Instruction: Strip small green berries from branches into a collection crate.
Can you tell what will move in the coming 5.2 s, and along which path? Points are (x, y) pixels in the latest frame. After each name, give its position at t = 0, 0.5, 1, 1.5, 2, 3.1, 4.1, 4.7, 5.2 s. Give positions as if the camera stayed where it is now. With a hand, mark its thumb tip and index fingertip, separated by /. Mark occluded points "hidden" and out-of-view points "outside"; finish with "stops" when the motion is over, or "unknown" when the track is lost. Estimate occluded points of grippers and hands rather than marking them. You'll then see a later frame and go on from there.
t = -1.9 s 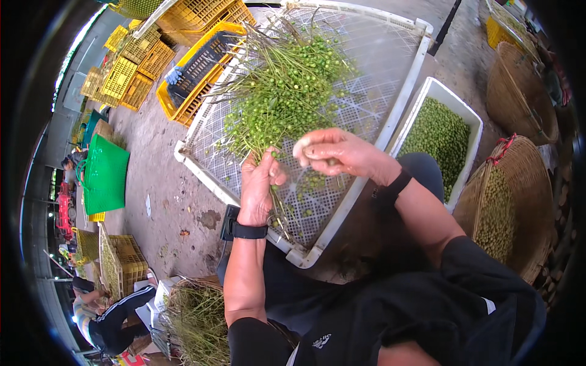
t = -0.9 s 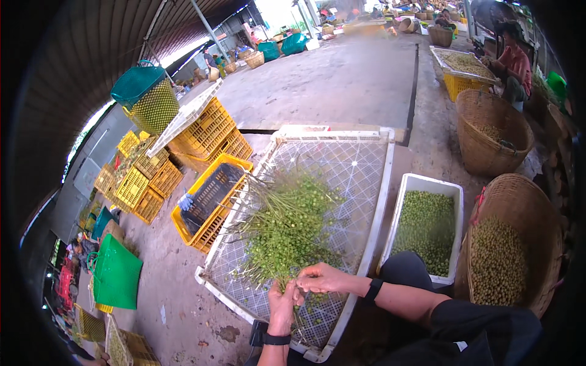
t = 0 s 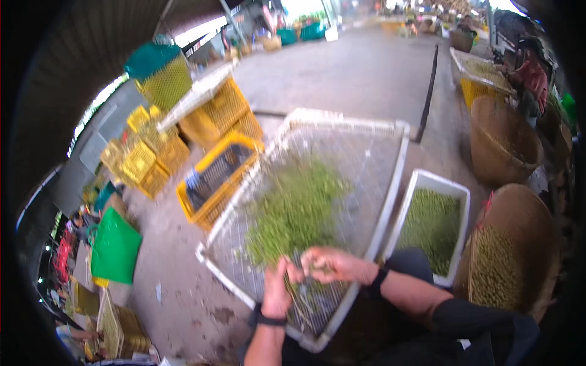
bunch of green berry branches: (281, 261) (283, 271) (286, 270) (286, 271) (279, 270) (287, 279) (300, 282) (285, 296) (302, 252)
left hand: (285, 259)/(289, 265) (280, 255)/(286, 256) (282, 254)/(290, 254) (282, 254)/(290, 254) (277, 254)/(283, 256) (282, 285)/(283, 290) (283, 300)/(280, 294) (284, 293)/(283, 289) (243, 269)/(248, 268)
right hand: (313, 270)/(307, 268) (298, 279)/(298, 283) (298, 280)/(297, 277) (298, 272)/(294, 268) (309, 260)/(306, 266) (321, 230)/(317, 242) (316, 240)/(318, 244) (302, 295)/(301, 289) (299, 262)/(300, 259)

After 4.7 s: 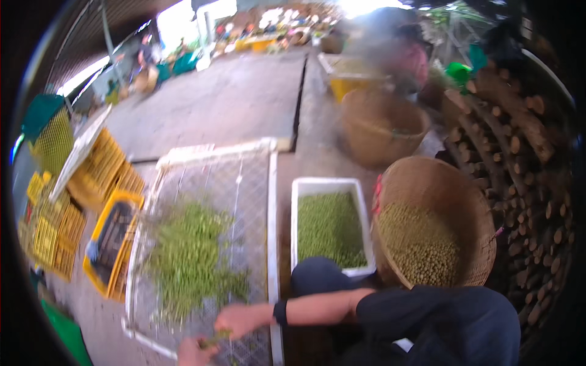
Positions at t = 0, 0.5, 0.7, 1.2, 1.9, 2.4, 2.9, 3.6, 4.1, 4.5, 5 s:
bunch of green berry branches: (216, 341) (208, 294) (211, 309) (200, 314) (201, 314) (203, 313) (204, 314) (204, 316) (204, 314) (201, 315) (198, 315)
left hand: (213, 339)/(211, 335) (165, 328)/(169, 326) (197, 302)/(199, 299) (178, 300)/(184, 301) (183, 296)/(187, 296) (182, 297)/(187, 298) (184, 297)/(189, 298) (180, 298)/(184, 300) (181, 297)/(185, 299) (176, 300)/(181, 300) (167, 300)/(174, 303)
right hand: (230, 335)/(227, 329) (210, 305)/(210, 301) (211, 321)/(209, 312) (206, 312)/(203, 305) (206, 302)/(209, 307) (206, 298)/(207, 304) (204, 300)/(197, 303) (205, 307)/(204, 307) (206, 312)/(208, 308) (205, 302)/(207, 305) (205, 298)/(206, 303)

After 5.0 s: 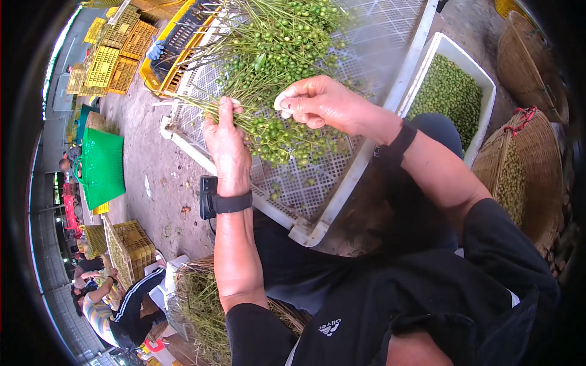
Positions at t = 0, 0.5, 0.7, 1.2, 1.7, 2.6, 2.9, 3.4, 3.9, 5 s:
handful of small green berries: hidden (292, 107) (292, 114) hidden hidden (306, 120) (302, 114) (297, 106) (296, 109) (297, 115)
left hand: (223, 98)/(231, 104) (236, 97)/(245, 104) (243, 99)/(249, 105) (242, 98)/(248, 104) (241, 100)/(247, 105) (229, 98)/(242, 104) (218, 100)/(231, 106) (228, 99)/(242, 108) (219, 100)/(230, 109) (215, 101)/(225, 108)
right hand: (281, 105)/(278, 112) (274, 129)/(275, 114) (275, 128)/(274, 117) (284, 99)/(278, 99) (275, 114)/(277, 120) (277, 105)/(277, 121) (287, 100)/(281, 110) (276, 118)/(274, 125) (276, 124)/(276, 126) (278, 131)/(278, 122)

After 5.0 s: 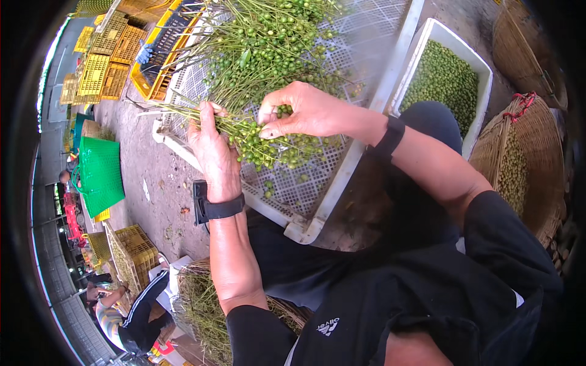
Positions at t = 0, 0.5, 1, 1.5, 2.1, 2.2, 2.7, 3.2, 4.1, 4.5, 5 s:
bunch of green berry branches: (245, 135) (248, 135) (248, 135) (247, 136) (243, 137) (246, 137) (244, 136) (238, 138) (236, 138) stops
handful of small green berries: (284, 111) (294, 107) (304, 104) (297, 104) (300, 110) (282, 107) (291, 110) (300, 112) (282, 107) (301, 105) (289, 108)
left hand: (200, 104)/(210, 110) (206, 105)/(218, 109) (202, 106)/(213, 111) (203, 107)/(213, 111) (201, 108)/(211, 113) (203, 106)/(214, 111) (200, 107)/(211, 111) (189, 113)/(201, 113) (189, 112)/(199, 114) (182, 115)/(193, 116) (187, 114)/(198, 114)
right hand: (265, 129)/(265, 120) (269, 117)/(268, 126) (278, 104)/(273, 108) (270, 101)/(265, 108) (272, 110)/(265, 113) (264, 121)/(262, 120) (266, 107)/(264, 113) (271, 108)/(269, 115) (258, 118)/(264, 129) (275, 101)/(267, 113) (267, 120)/(266, 120)

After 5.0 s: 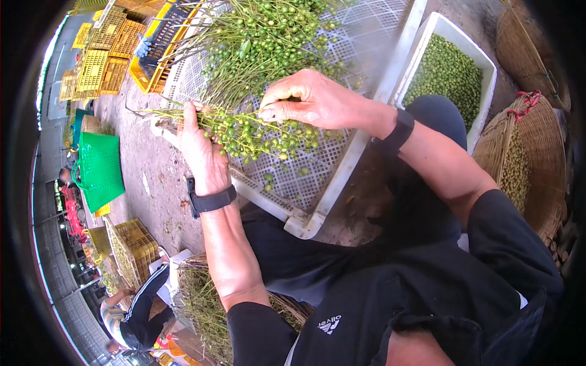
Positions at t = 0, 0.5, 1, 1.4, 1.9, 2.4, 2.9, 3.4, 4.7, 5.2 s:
bunch of green berry branches: (233, 127) (227, 128) (230, 128) (227, 127) (224, 128) (225, 127) (221, 126) (219, 127) (210, 130) (213, 127)
handful of small green berries: (291, 99) (308, 97) hidden hidden hidden hidden (295, 92) (299, 101) hidden (289, 108)
left hand: (186, 105)/(197, 105) (174, 111)/(187, 106) (179, 109)/(191, 108) (179, 110)/(191, 107) (173, 113)/(186, 109) (180, 112)/(192, 111) (176, 116)/(187, 114) (172, 116)/(185, 114) (167, 123)/(177, 121) (167, 120)/(178, 119)
right hand: (268, 111)/(268, 110) (281, 87)/(278, 102) (275, 110)/(285, 115) (279, 94)/(288, 109) (266, 111)/(272, 114) (281, 109)/(281, 116) (271, 105)/(279, 110) (276, 93)/(278, 108) (280, 116)/(284, 134) (266, 122)/(272, 130)

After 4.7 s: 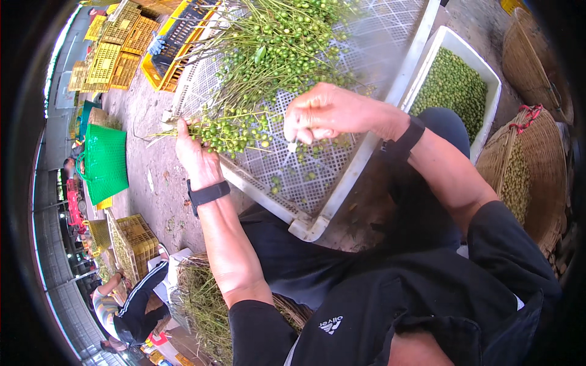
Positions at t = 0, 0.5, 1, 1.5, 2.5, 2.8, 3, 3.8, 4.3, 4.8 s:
bunch of green berry branches: (221, 131) (225, 128) (223, 129) (228, 126) (230, 126) (232, 123) (230, 124) stops
handful of small green berries: hidden (300, 114) hidden hidden (309, 124) hidden hidden hidden hidden hidden
left hand: (179, 120)/(189, 119) (180, 117)/(190, 117) (180, 118)/(190, 119) (184, 114)/(197, 113) (188, 116)/(199, 112) (189, 116)/(199, 111) (187, 118)/(197, 114) (185, 120)/(196, 118) (189, 116)/(202, 114) (185, 119)/(197, 115)
right hand: (292, 120)/(295, 138) (278, 125)/(282, 134) (290, 129)/(286, 141) (276, 127)/(274, 138) (286, 106)/(275, 117) (293, 91)/(279, 94) (299, 85)/(282, 85) (281, 123)/(279, 132) (278, 116)/(275, 124) (281, 114)/(277, 122)

